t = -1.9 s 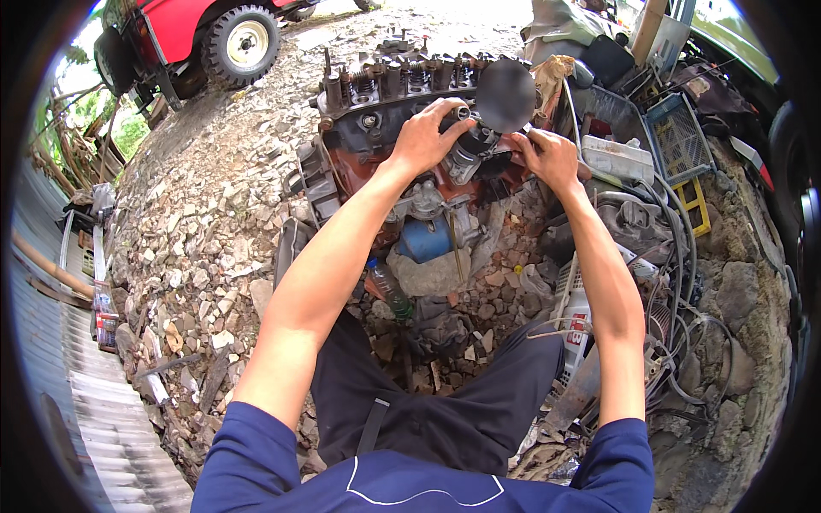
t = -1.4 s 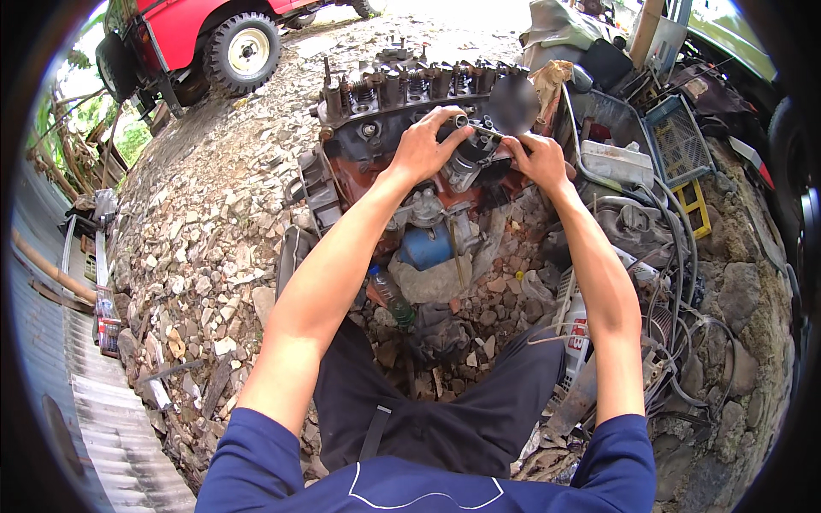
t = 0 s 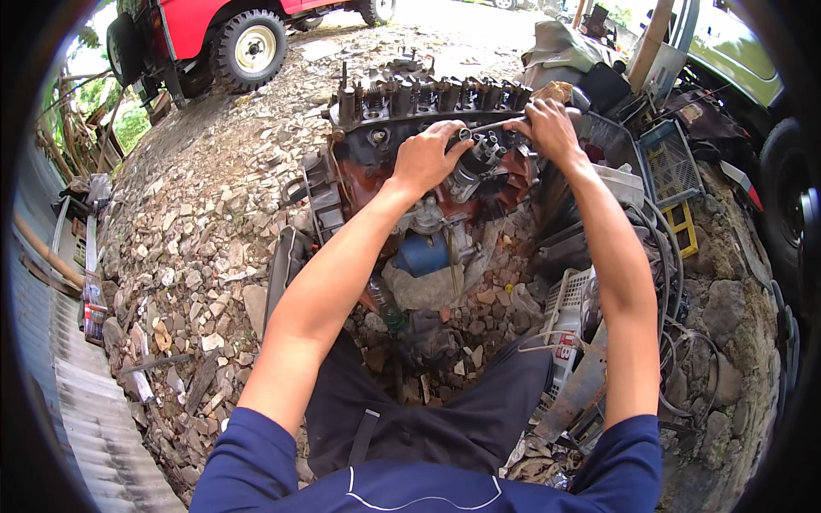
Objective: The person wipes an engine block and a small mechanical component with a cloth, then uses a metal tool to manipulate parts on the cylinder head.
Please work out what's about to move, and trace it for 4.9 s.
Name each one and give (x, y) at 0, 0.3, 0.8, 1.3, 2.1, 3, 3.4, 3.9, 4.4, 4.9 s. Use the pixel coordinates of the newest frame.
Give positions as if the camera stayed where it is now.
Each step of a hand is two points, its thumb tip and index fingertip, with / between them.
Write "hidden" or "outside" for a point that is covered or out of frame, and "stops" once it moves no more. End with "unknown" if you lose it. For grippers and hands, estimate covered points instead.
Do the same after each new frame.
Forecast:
long screwdriver with reddish handle: (511, 121) (562, 123) (455, 106) (441, 111) (434, 120) (498, 210) (410, 339) (427, 359) stops
left hand: (472, 143)/(458, 125) (478, 148)/(462, 128) (457, 153)/(441, 119) (410, 172)/(399, 144) (411, 170)/(398, 150) (410, 165)/(397, 150) (413, 166)/(399, 144) (418, 162)/(403, 150) (410, 158)/(397, 150) (415, 155)/(399, 150)
right hand: (506, 125)/(530, 114) (550, 130)/(570, 137) (453, 131)/(478, 145) (453, 131)/(477, 136) (460, 140)/(470, 131) (474, 214)/(461, 235) (412, 350)/(420, 356) (459, 126)/(483, 143) (451, 122)/(474, 132) (462, 119)/(481, 132)

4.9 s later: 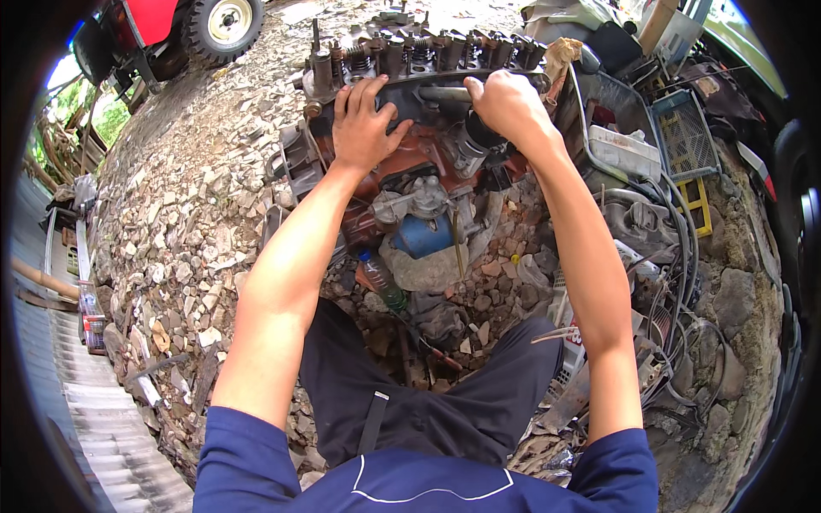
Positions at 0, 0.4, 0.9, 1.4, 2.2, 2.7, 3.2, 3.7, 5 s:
tubular metal spark plug wrench: (450, 95) (453, 99) (451, 96) (460, 90) (448, 95) (456, 93) (455, 93) (509, 86) (422, 331)
right hand: (466, 81)/(488, 95) (462, 87)/(492, 102) (453, 97)/(484, 91) (465, 80)/(488, 82) (455, 79)/(492, 103) (452, 93)/(483, 84) (477, 99)/(474, 86) (537, 104)/(535, 87) (445, 212)/(449, 222)

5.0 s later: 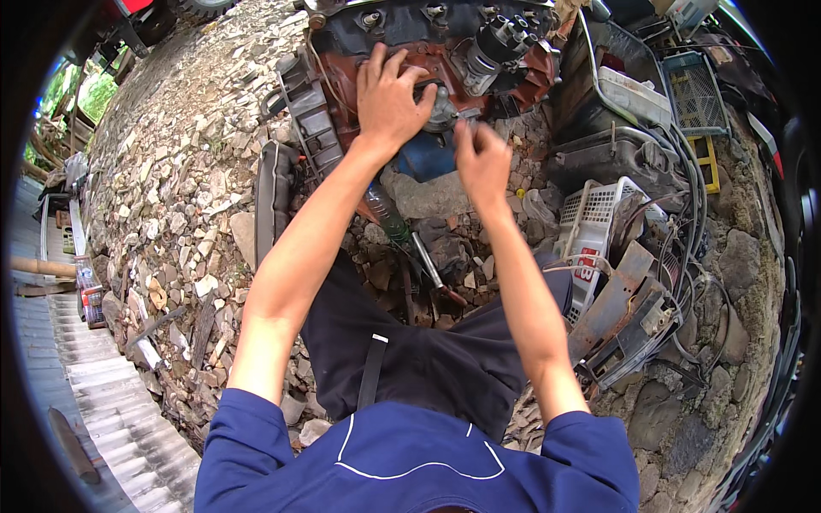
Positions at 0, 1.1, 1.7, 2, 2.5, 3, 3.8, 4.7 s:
spark plug: (436, 13) (435, 13) (435, 12) hidden hidden hidden (447, 78) (452, 168)
left hand: (433, 87)/(423, 72) (437, 85)/(418, 94) (438, 86)/(418, 96) (435, 84)/(416, 97) stops
right hand: (454, 129)/(458, 140) (438, 13)/(448, 19) (440, 17)/(448, 18) (439, 15)/(446, 15) (440, 13)/(442, 13) (443, 15)/(448, 16) (468, 80)/(463, 80) (455, 152)/(449, 153)

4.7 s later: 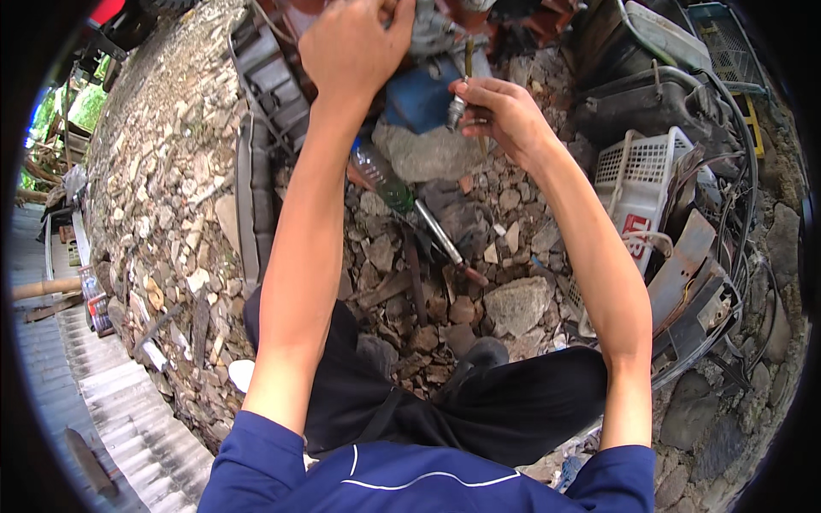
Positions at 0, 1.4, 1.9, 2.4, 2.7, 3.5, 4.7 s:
spark plug: (457, 110) (379, 206) (380, 213) (374, 220) (415, 218) (419, 208) (419, 211)
clear plastic bottle with blue cap: (382, 177) (382, 177) (373, 167) (404, 209) (459, 220) (454, 239) (448, 244)
left hand: (413, 3)/(387, 12) (382, 200)/(384, 211) (382, 211)/(378, 222) (379, 220)/(372, 222) (418, 225)/(412, 220) (416, 210)/(421, 202) (417, 199)/(423, 208)
right hand: (459, 88)/(451, 91) (394, 211)/(397, 205) (383, 195)/(412, 168) (428, 235)/(441, 199) (484, 252)/(499, 212) (500, 252)/(500, 213) (497, 253)/(494, 216)

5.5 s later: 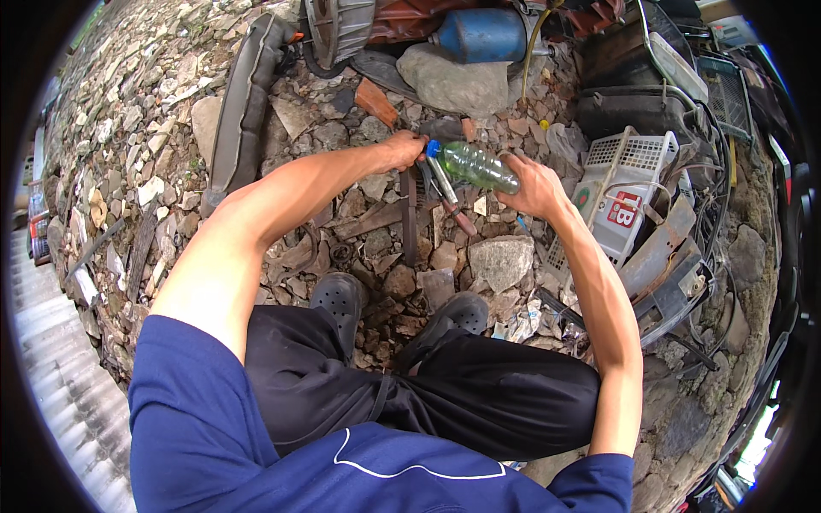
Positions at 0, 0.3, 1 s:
clear plastic bottle with blue cap: (475, 167) (489, 136) (517, 144)
left hand: (429, 138)/(425, 153) (437, 122)/(422, 147) (423, 132)/(418, 147)
right hand: (504, 193)/(506, 160) (487, 171)/(511, 141) (503, 157)/(528, 146)

